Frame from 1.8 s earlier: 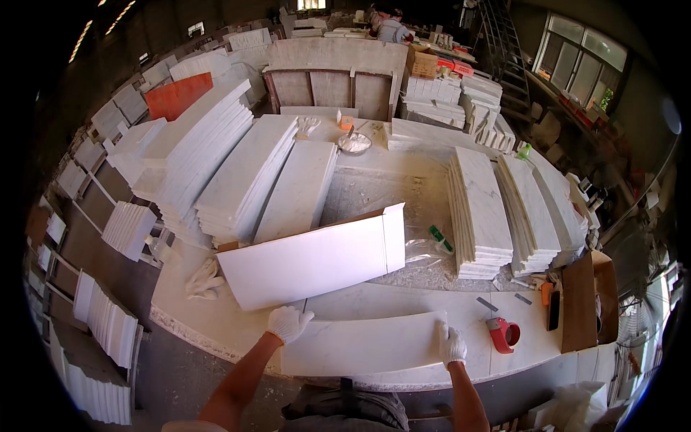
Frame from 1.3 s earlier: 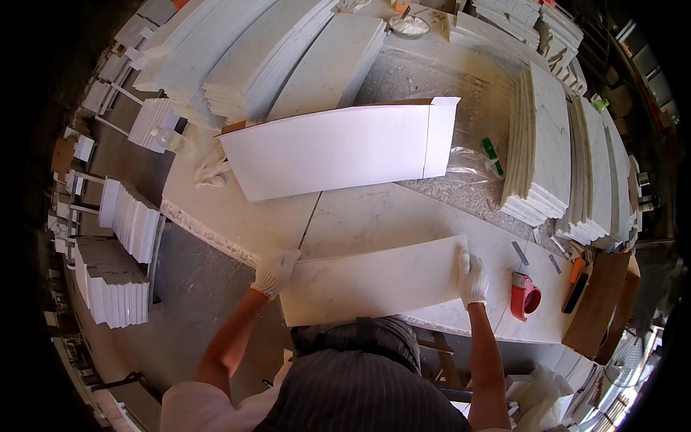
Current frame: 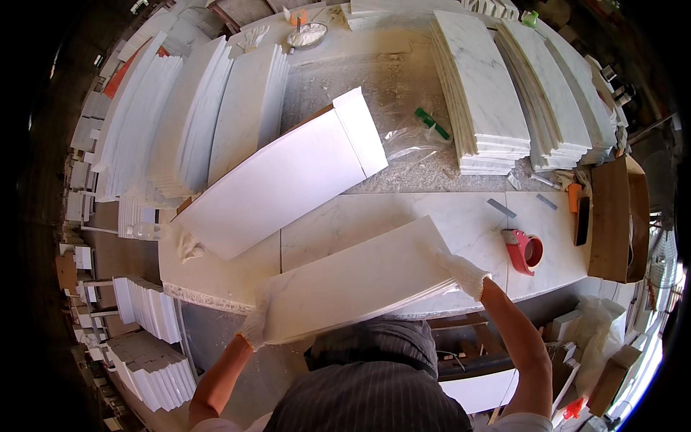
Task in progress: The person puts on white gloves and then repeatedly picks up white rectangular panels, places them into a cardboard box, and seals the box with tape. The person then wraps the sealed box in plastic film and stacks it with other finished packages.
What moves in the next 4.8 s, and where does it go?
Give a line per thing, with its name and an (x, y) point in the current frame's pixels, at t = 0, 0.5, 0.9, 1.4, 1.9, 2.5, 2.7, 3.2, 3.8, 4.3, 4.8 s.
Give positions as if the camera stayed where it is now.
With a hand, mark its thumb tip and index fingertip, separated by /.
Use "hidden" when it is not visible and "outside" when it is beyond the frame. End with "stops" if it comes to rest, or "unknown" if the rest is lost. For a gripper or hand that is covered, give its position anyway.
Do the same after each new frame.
bundle of white marble panels: (360, 281) (379, 288) (386, 282) (384, 272) (385, 267) (383, 265) (384, 262) (384, 261) (363, 321) stops
long white cardboard box: (285, 176) (285, 176) (285, 176) (285, 176) (285, 176) (285, 176) (285, 176) (279, 181) (332, 101) (345, 123) (520, 119)
left hand: (265, 294)/(282, 295) (297, 260)/(305, 277) (289, 257)/(289, 244) (276, 241)/(284, 230) (280, 239)/(286, 224) (273, 240)/(279, 226) (260, 215)/(249, 194) (240, 174)/(235, 168) (229, 73)/(233, 58) (228, 1)/outside (188, 136)/(172, 83)
right hand: (437, 259)/(431, 262) (482, 272)/(467, 286) (490, 257)/(466, 270) (488, 266)/(498, 244) (502, 259)/(501, 236) (505, 263)/(504, 242) (505, 263)/(503, 243) (517, 263)/(515, 244) (485, 275)/(501, 124) (441, 400)/(465, 335) (659, 231)/(650, 203)

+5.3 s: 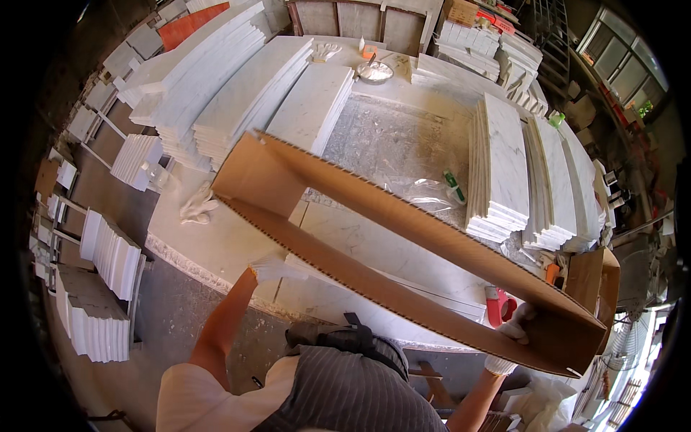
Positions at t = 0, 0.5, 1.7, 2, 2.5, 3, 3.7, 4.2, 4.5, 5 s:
bundle of white marble panels: (387, 287) (381, 286) (377, 292) (375, 294) (389, 288) (401, 291) (411, 294) (411, 294) hidden hidden
long white cardboard box: (399, 257) (379, 291) (378, 292) (376, 292) (381, 290) (387, 291) (387, 289) (386, 289) (385, 289) (381, 287)
left hand: (290, 278)/(284, 241) (281, 261)/(270, 235) (261, 261)/(256, 246) (263, 262)/(261, 250) (286, 245)/(280, 229) (310, 251)/(303, 252) (345, 265)/(342, 256) (351, 264)/(341, 266) (381, 268)/(386, 249) (318, 232)/(310, 213)
right hand: (542, 329)/(540, 309) (510, 323)/(508, 300) (537, 317)/(509, 300) (508, 309)/(504, 294) (489, 309)/(491, 296) (490, 309)/(478, 299) (470, 308)/(473, 296) (450, 326)/(470, 296) (403, 312)/(428, 277) (451, 319)/(470, 294)

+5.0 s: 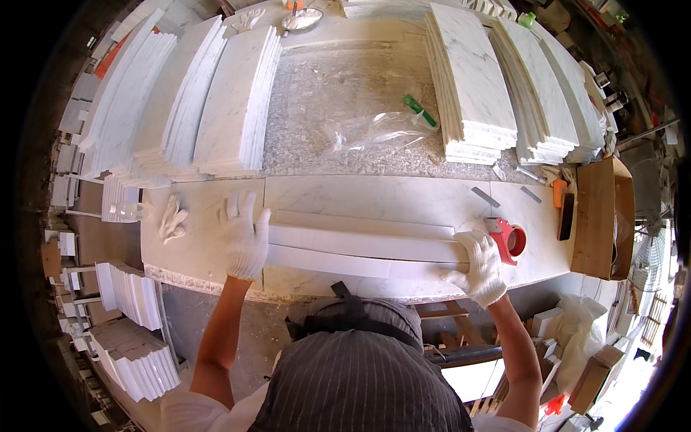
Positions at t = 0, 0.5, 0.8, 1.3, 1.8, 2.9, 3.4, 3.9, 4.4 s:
long white cardboard box: (360, 248) (359, 257) (355, 253) (367, 252) (369, 252) (319, 257) (325, 255) (349, 256) (347, 252)
red tape dispenser: (506, 240) (506, 240) (506, 240) (506, 240) (503, 234) (358, 269) (355, 273) (330, 260) (347, 262)
left hand: (269, 213)/(256, 195) (260, 220)/(261, 228) (295, 226)/(281, 207) (338, 280)/(335, 223) (337, 277)/(336, 219) (323, 264)/(339, 255) (303, 249)/(311, 252) (249, 231)/(257, 238) (253, 236)/(259, 223)
right hand: (444, 271)/(461, 238) (436, 286)/(460, 243) (431, 281)/(443, 233) (436, 271)/(456, 228) (496, 250)/(507, 239) (378, 302)/(375, 283) (381, 303)/(377, 278) (344, 289)/(352, 264) (356, 287)/(355, 258)

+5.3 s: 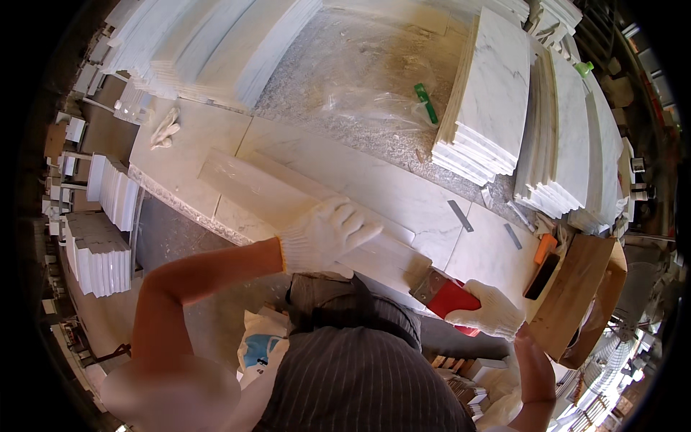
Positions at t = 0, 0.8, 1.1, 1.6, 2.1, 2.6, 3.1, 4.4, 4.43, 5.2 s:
long white cardboard box: (318, 221) (317, 231) (300, 224) (303, 216) (310, 218) (309, 233) (305, 234) (313, 217) (313, 215) (316, 225)
red tape dispenser: (447, 298) (455, 265) (470, 268) (476, 277) stops
left hand: (347, 256)/(371, 224) (418, 285)/(420, 278) (421, 290)/(443, 257) (221, 141)/(225, 132) (233, 159)/(243, 175) (255, 180)/(255, 192) (250, 177)/(255, 186) (217, 190)/(214, 159) (217, 191)/(212, 159) (239, 171)/(230, 148)
right hand: (448, 321)/(459, 303) (445, 277)/(457, 279) (462, 273)/(485, 260) (437, 255)/(428, 232) (440, 257)/(419, 255) (400, 252)/(389, 263) (395, 258)/(382, 263) (434, 295)/(449, 272) (437, 294)/(454, 271) (417, 257)/(420, 249)

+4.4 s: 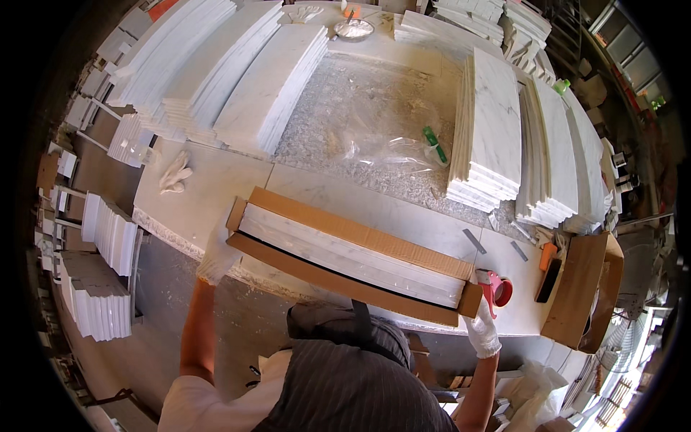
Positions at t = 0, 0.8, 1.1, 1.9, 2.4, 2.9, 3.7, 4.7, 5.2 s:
bundle of white marble panels: (350, 257) (365, 269) (365, 269) hidden hidden hidden hidden hidden hidden
long white cardboard box: (350, 256) (360, 265) (362, 268) (356, 266) (357, 267) (359, 270) (351, 263) (324, 255) (330, 252)
red tape dispenser: (494, 292) (494, 292) (494, 292) (494, 292) (494, 292) (494, 292) (506, 271) (384, 281) (375, 280)
left hand: (248, 239)/(241, 207) (278, 219)/(271, 197) (295, 233)/(287, 228) (339, 241)/(338, 218) (336, 287)/(350, 234) (333, 286)/(346, 228) (337, 283)/(350, 230) (344, 259)/(351, 249) (328, 247)/(334, 252)
right hand: (464, 312)/(475, 289) (447, 282)/(449, 275) (441, 308)/(451, 282) (421, 310)/(441, 267) (429, 307)/(451, 268) (478, 262)/(463, 250) (502, 286)/(504, 265) (388, 306)/(387, 286) (382, 300)/(384, 287)

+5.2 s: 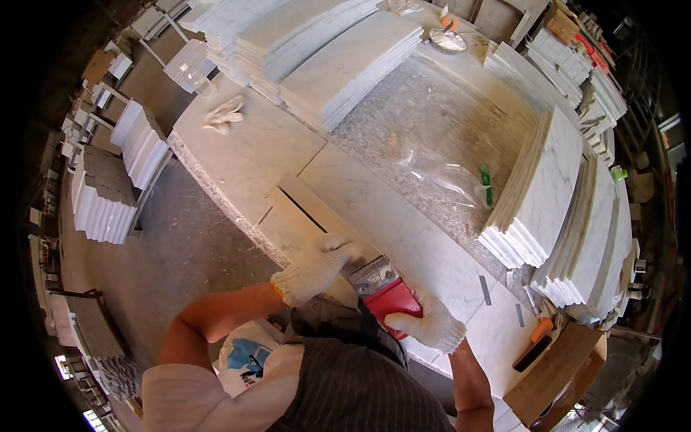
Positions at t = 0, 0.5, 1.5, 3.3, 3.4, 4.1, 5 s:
long white cardboard box: (356, 255) (351, 249) (355, 246) (402, 296) (404, 296) (377, 278) (360, 279)
red tape dispenser: (387, 297) (358, 267) (363, 266) (458, 332) (458, 333) (479, 346) (479, 346)
left hand: (356, 249)/(360, 256) (267, 165)/(269, 174) (286, 233)/(309, 178) (439, 341)/(433, 340) (439, 342)/(433, 340) (326, 177)/(310, 153) (293, 194)/(304, 202)
right hand: (386, 318)/(392, 306) (357, 284)/(371, 272) (359, 276)/(372, 268) (442, 341)/(446, 338) (440, 341)/(443, 338) (468, 334)/(470, 317) (453, 338)/(447, 325)

